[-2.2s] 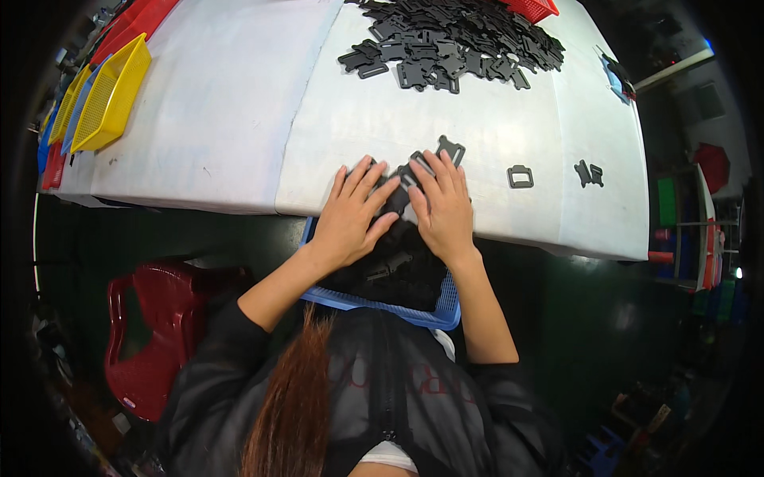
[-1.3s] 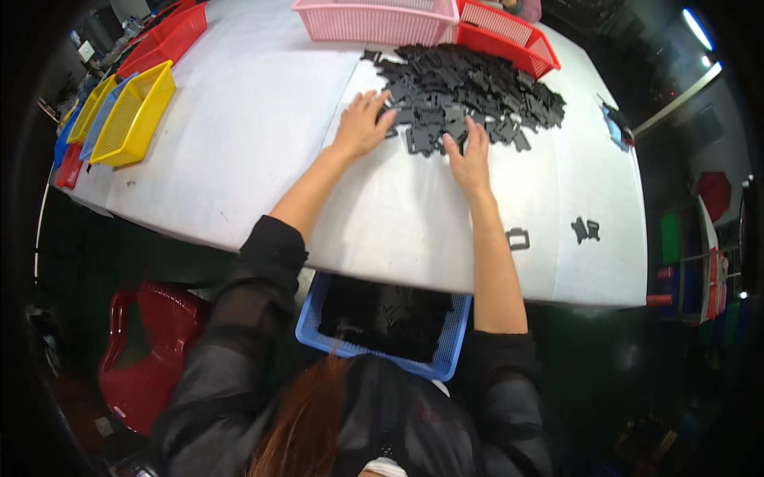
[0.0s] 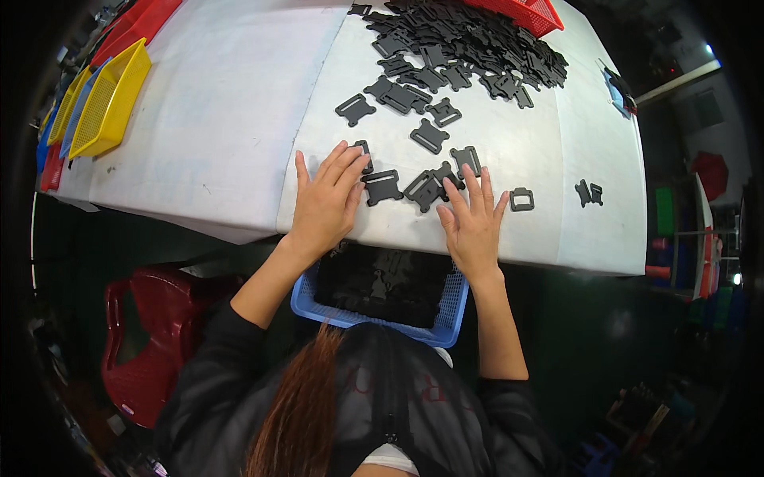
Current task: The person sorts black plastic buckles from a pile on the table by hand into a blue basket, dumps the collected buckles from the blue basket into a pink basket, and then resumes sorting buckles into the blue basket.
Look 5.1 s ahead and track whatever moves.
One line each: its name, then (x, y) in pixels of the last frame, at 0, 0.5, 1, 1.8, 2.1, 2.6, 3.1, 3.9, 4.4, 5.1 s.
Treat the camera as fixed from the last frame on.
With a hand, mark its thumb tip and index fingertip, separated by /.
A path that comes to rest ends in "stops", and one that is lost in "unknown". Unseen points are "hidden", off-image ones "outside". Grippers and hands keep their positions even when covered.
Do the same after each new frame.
black plastic buckle: (382, 186) (373, 185) (362, 188) (362, 188) (362, 188) (362, 188) (362, 188) hidden hidden hidden
black plastic buckle: (362, 155) (348, 150) (354, 152) (346, 152) stops
black plastic buckle: (445, 179) (396, 172) (396, 172) (396, 172) (396, 172) (396, 172) (396, 172) hidden hidden hidden
black plastic buckle: (421, 190) (395, 205) (407, 207) (427, 210) (427, 210) (427, 210) (427, 210) hidden hidden hidden
black plastic buckle: (443, 112) (443, 112) (443, 112) (443, 112) (445, 111) (470, 121) (420, 103) (435, 147) stops
left hand: (356, 187)/(366, 160) (360, 197)/(370, 173) (343, 168)/(352, 139) (344, 133)/(349, 114) (373, 110)/(378, 88) (357, 117)/(368, 105) (334, 101)/(341, 92) (364, 209)/(383, 192) (360, 83)/(369, 72) (363, 77)/(372, 71)
right hand: (435, 210)/(442, 184) (391, 236)/(406, 203) (418, 161)/(419, 150) (439, 170)/(453, 141) (436, 130)/(448, 106) (473, 112)/(481, 108) (426, 116)/(435, 104) (432, 211)/(439, 182) (428, 109)/(436, 82) (441, 77)/(455, 63)

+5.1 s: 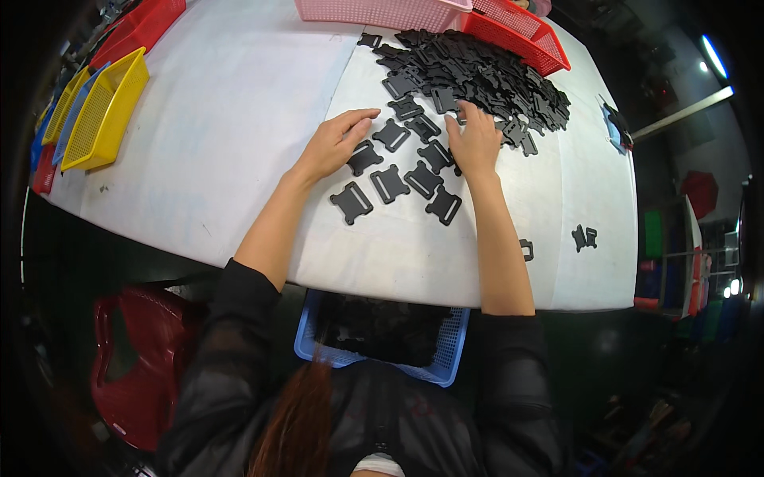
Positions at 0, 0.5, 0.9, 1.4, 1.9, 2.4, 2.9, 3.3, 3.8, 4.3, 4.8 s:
black plastic buckle: hidden hidden hidden hidden hidden outside outside outside outside outside (307, 3)
black plastic buckle: (351, 203) (351, 203) (349, 241) (350, 300) hidden hidden hidden hidden hidden hidden hidden
black plastic buckle: (443, 205) (443, 205) (443, 205) (422, 286) hidden hidden hidden hidden hidden hidden hidden
bunch of black buckles: (406, 167) (406, 167) (413, 205) (407, 255) hidden hidden hidden hidden hidden hidden hidden
left hand: (368, 121)/(377, 114) (372, 135)/(382, 119) (390, 180)/(394, 152) (391, 226)/(390, 193) (378, 263)/(391, 256) (359, 148)/(355, 128) (365, 9)/(360, 16) outside outside outside (304, 27)/(314, 26)
right hand: (445, 120)/(460, 105) (442, 148)/(454, 119) (440, 163)/(448, 136) (412, 238)/(427, 199) (456, 275)/(462, 250) (487, 109)/(503, 99) (425, 122)/(438, 100) stops

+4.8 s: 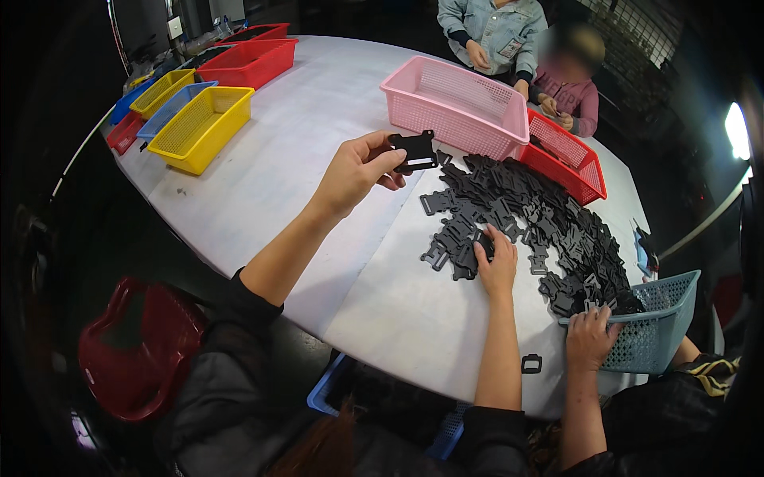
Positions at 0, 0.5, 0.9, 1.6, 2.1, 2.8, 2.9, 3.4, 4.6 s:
black plastic buckle: (413, 151) (396, 177) (379, 194) (358, 213) (365, 209) (381, 238) (386, 244) (384, 238) hidden
left hand: (401, 151)/(407, 150) (386, 177)/(399, 167) (375, 194)/(384, 186) (361, 186)/(368, 203) (368, 187)/(381, 200) (387, 207)/(395, 233) (395, 212)/(397, 237) (360, 195)/(386, 221) (354, 190)/(368, 190)
right hand: (475, 245)/(488, 227) (476, 245)/(488, 227) (479, 243)/(490, 226) (479, 244)/(489, 227) (480, 242)/(488, 226) (402, 233)/(396, 224) (400, 234)/(397, 223) (392, 239)/(393, 226) (473, 350)/(483, 337)

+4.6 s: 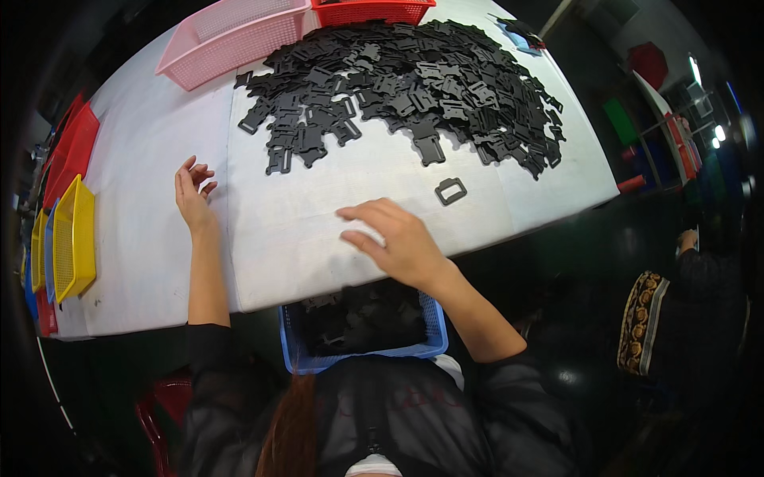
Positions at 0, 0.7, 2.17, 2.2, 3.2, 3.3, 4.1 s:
black rectangular ring buckle: (450, 191) (450, 191) (223, 240) (206, 237) (147, 224) stops
bunch of black buckles: hidden hidden (301, 178) (301, 178) (286, 217) stops
left hand: (183, 172)/(195, 161) (287, 165)/(293, 154) (245, 265)/(234, 240) (228, 258)/(217, 235) (290, 209)/(286, 194) (277, 193)/(270, 179) (254, 177)/(252, 162)
right hand: (369, 219)/(369, 200) (385, 188)/(392, 159) (406, 192)/(400, 183) (398, 190)/(393, 181) (328, 182)/(315, 167) (326, 179)/(314, 166) (303, 143)/(298, 132)

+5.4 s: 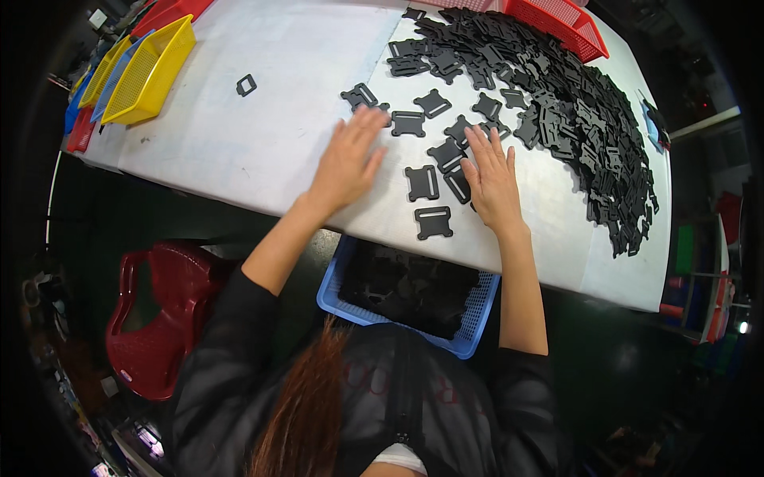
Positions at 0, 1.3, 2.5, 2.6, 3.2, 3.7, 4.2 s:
black plastic buckle: hidden (512, 99) (512, 99) (512, 99) (512, 99) (511, 100) (304, 82)
bunch of black buckles: (436, 173) (431, 191) hidden hidden hidden hidden hidden
black plastic buckle: (432, 103) (432, 103) (467, 119) (445, 127) (436, 130) stops
left hand: (382, 155)/(388, 121) (412, 189)/(416, 152) (456, 144)/(464, 120) (438, 149)/(444, 127) (509, 147)/(509, 124) (504, 149)/(505, 120) (301, 77)/(308, 65)
right hand: (464, 163)/(470, 134) (436, 209)/(451, 174) (531, 150)/(538, 132) (515, 151)/(520, 131) (534, 169)/(538, 152) (536, 167)/(541, 152) (504, 160)/(507, 144)

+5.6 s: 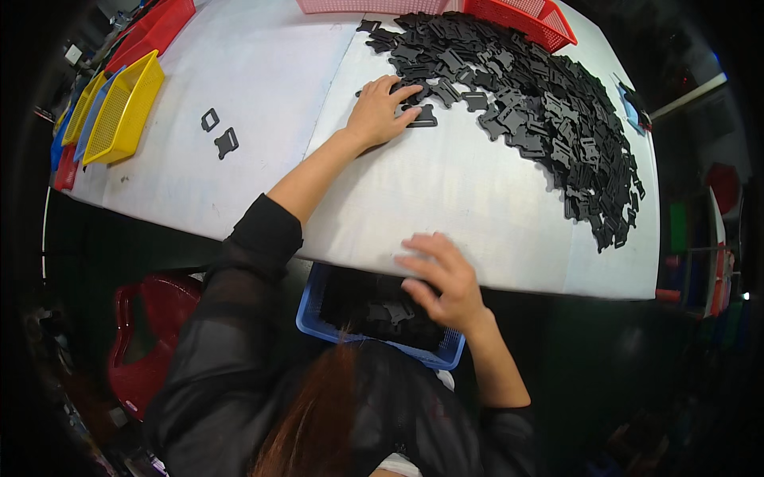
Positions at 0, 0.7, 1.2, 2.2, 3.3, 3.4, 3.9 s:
black plastic buckle: hidden (394, 175) (367, 199) stops
black plastic buckle: hidden (452, 190) (458, 211) stops
black plastic buckle: hidden hidden hidden hidden (366, 183) (362, 164) (354, 157)
black plastic buckle: hidden hidden hidden (470, 99) (434, 102) (429, 113) (429, 122)
left hand: (413, 108)/(414, 86) (390, 187)/(389, 164) (383, 155)/(382, 137) (411, 139)/(406, 122) (371, 183)/(378, 164) (362, 173)/(369, 156) (355, 170)/(351, 141)
right hand: (405, 281)/(402, 258) (439, 214)/(445, 191) (452, 159)/(456, 154) (470, 141)/(471, 134) (439, 100)/(432, 86) (445, 102)/(437, 83) (463, 179)/(467, 164)

